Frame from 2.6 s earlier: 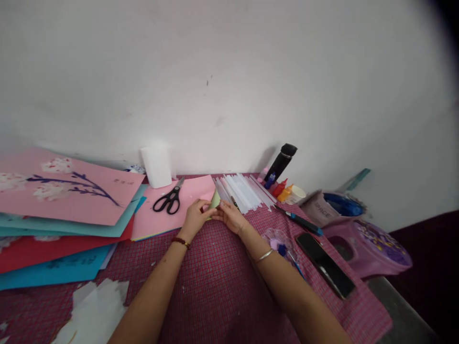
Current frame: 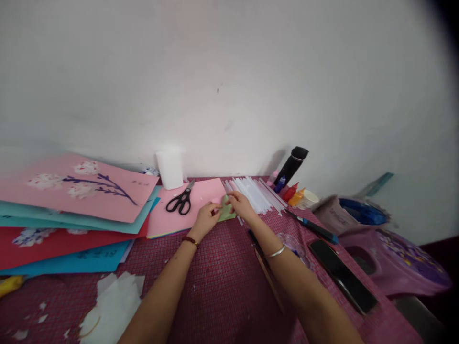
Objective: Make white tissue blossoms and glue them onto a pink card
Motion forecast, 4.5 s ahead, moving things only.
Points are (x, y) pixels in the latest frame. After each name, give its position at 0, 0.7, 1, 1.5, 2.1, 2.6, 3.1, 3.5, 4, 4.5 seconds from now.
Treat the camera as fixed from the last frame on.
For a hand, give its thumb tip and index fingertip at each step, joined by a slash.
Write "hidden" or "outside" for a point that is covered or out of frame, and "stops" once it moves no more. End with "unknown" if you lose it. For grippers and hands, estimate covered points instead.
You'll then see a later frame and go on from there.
pink card sheet: (189, 206) (192, 205) (193, 204) (194, 205) (193, 204) (193, 205) (195, 202) (201, 195) (277, 157) (224, 252)
left hand: (220, 211)/(224, 208) (223, 210)/(221, 202) (218, 206)/(218, 202) (224, 210)/(219, 200) (217, 204)/(218, 211) (215, 215)/(223, 206) (212, 202)/(213, 194) (186, 200)/(184, 193) (184, 197)/(181, 191) (220, 296)/(220, 259)
right hand: (228, 198)/(227, 195) (227, 198)/(222, 202) (228, 199)/(221, 200) (224, 204)/(219, 201) (225, 205)/(220, 202) (226, 206)/(224, 195) (227, 203)/(218, 201) (220, 197)/(214, 198) (318, 169)/(315, 163) outside

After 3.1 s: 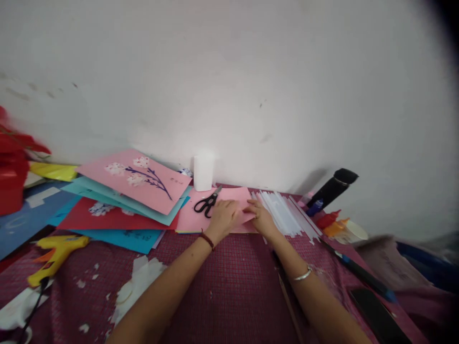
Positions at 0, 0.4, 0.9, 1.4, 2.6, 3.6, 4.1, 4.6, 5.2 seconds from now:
pink card sheet: (219, 207) (228, 202) (320, 177) (257, 266) outside (231, 338) stops
left hand: (237, 210)/(239, 203) (211, 203)/(210, 196) (211, 201)/(209, 194) (251, 310)/(250, 272) outside outside outside/(188, 343) outside outside/(183, 341)
right hand: (251, 215)/(242, 211) (246, 208)/(240, 207) (376, 199)/(371, 191) outside outside outside outside outside outside

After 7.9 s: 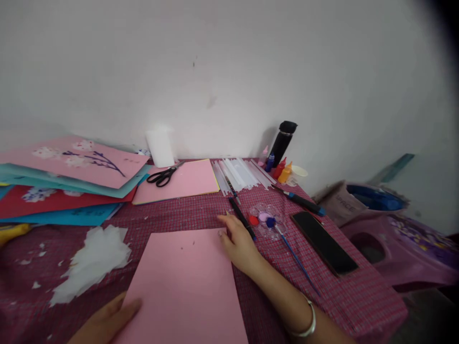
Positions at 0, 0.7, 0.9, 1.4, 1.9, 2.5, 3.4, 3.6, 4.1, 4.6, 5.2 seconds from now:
pink card sheet: (186, 289) (187, 288) (186, 287) (181, 278) (183, 278) (188, 261) stops
black marker pen: (242, 217) (242, 217) (242, 217) (242, 217) (242, 217) (242, 217) (242, 217) (242, 217) (242, 217) (236, 211) (217, 229)
left hand: (144, 295)/(157, 288) (157, 279)/(166, 267) (151, 278)/(149, 250) (143, 274)/(160, 261) (160, 265)/(174, 251) (158, 299)/(174, 273) (179, 326)/(192, 290) (176, 321)/(191, 287) (216, 277)/(225, 254) (215, 275)/(225, 253) (202, 266)/(210, 257)
right hand: (224, 233)/(217, 219) (212, 255)/(203, 238) (208, 259)/(201, 239) (212, 246)/(202, 226) (191, 252)/(189, 228) (193, 254)/(191, 234) (185, 260)/(185, 236) (202, 270)/(198, 253) (243, 233)/(243, 236) (243, 227)/(242, 221) (237, 234)/(233, 230)

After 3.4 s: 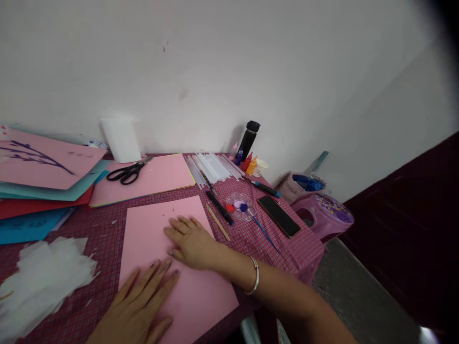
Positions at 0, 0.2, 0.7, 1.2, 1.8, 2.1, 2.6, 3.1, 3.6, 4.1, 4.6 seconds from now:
black marker pen: (219, 207) (219, 207) (219, 207) (215, 197) (203, 210) (208, 228) (220, 214) (221, 190) (212, 195) (213, 202) (213, 202)
thin blue paintbrush: (264, 232) (264, 232) (264, 232) (264, 232) (264, 232) (264, 232) (264, 232) (264, 232) (264, 232) (252, 213) (264, 205)
left hand: (169, 314)/(179, 277) (165, 310)/(178, 276) (201, 261)/(208, 239) (200, 260)/(208, 239) (189, 253)/(196, 243) (179, 248)/(192, 235) (189, 245)/(193, 243) (192, 247)/(189, 256) (190, 250)/(189, 251) stops
right hand: (169, 253)/(166, 230) (189, 256)/(183, 243) (223, 218)/(222, 221) (221, 213)/(220, 209) (219, 218)/(215, 216) (214, 228)/(207, 225) (232, 207)/(223, 206) (228, 201)/(221, 194) (215, 211)/(211, 204) (251, 209)/(248, 206) (272, 216)/(269, 212)

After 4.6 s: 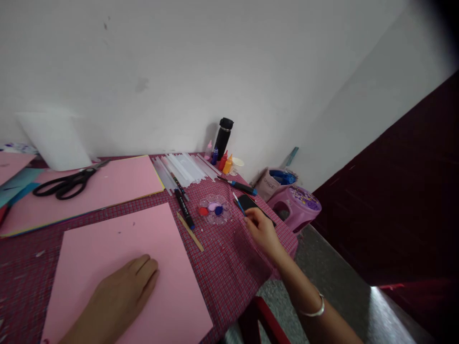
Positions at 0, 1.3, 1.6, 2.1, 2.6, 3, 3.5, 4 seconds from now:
thin blue paintbrush: (240, 205) (211, 200) (210, 200) (224, 186) (249, 212) (240, 221) (240, 221) (239, 226)
left hand: (154, 273)/(154, 274) (152, 272)/(160, 271) (152, 273)/(160, 271) (130, 295)/(158, 268) (151, 284)/(159, 264) (144, 292)/(157, 267) (145, 289)/(154, 267) (147, 283)/(159, 264)
right hand: (246, 218)/(243, 214) (221, 194)/(218, 199) (219, 199)/(218, 199) (236, 194)/(236, 190) (254, 227)/(249, 223) (251, 235)/(240, 223) stops

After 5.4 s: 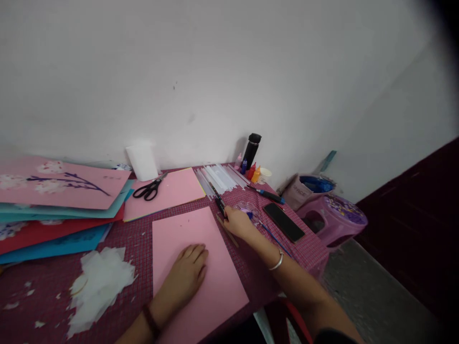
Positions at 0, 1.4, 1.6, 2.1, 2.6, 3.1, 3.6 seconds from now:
pink card sheet: (192, 266) (194, 273) (194, 267) (197, 280) (189, 250) (195, 264) (195, 261)
left hand: (204, 265)/(210, 253) (162, 292)/(157, 269) (164, 293)/(162, 271) (164, 282)/(170, 270) (161, 246)/(154, 240) (166, 260)/(162, 246) (186, 287)/(189, 265)
right hand: (227, 219)/(226, 215) (226, 247)/(221, 236) (225, 246)/(222, 235) (223, 244)/(220, 234) (215, 224)/(206, 219) (199, 225)/(195, 213) (184, 232)/(182, 217)

